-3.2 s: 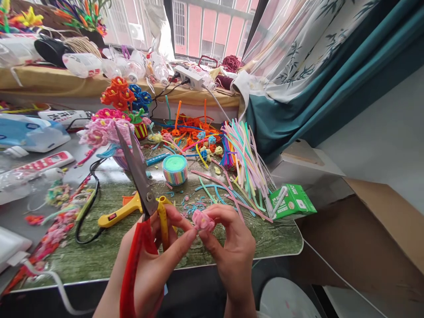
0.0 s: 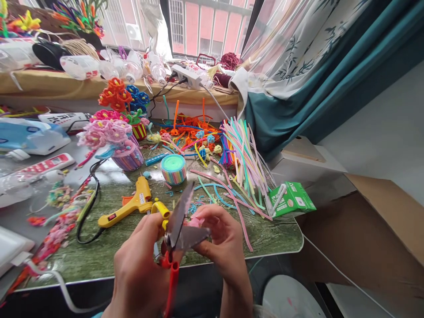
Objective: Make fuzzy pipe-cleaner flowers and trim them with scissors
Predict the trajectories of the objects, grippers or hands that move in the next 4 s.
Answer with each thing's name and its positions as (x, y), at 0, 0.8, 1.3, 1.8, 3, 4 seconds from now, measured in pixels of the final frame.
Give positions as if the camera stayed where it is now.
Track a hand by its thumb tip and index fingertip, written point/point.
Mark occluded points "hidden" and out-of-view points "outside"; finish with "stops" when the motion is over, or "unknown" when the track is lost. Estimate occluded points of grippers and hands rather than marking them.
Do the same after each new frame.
scissors with red and yellow handles: (171, 240) (168, 233) (177, 234) (155, 216) (160, 224) (161, 230)
small pink pipe-cleaner flower: (195, 222) (198, 223) (195, 219) (193, 215) (196, 213) (205, 210)
left hand: (177, 230)/(174, 230) (186, 231)/(178, 228) (178, 232)/(180, 229) (185, 222)/(173, 217) (186, 230)/(177, 231) (183, 237)/(174, 240)
right hand: (181, 250)/(199, 221) (199, 223)/(197, 211) (200, 221)/(196, 211) (180, 239)/(191, 223) (190, 221)/(197, 223) (200, 215)/(202, 220)

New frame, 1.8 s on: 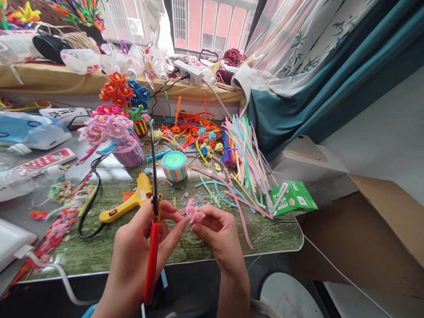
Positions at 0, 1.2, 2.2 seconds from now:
scissors with red and yellow handles: (156, 212) (160, 220) (162, 226)
small pink pipe-cleaner flower: (193, 212) (197, 210) (206, 207)
left hand: (185, 218)/(174, 213) (187, 226)/(178, 228) (184, 234)/(175, 236)
right hand: (181, 235)/(192, 220) (191, 217)/(198, 220) (201, 212)/(203, 217)

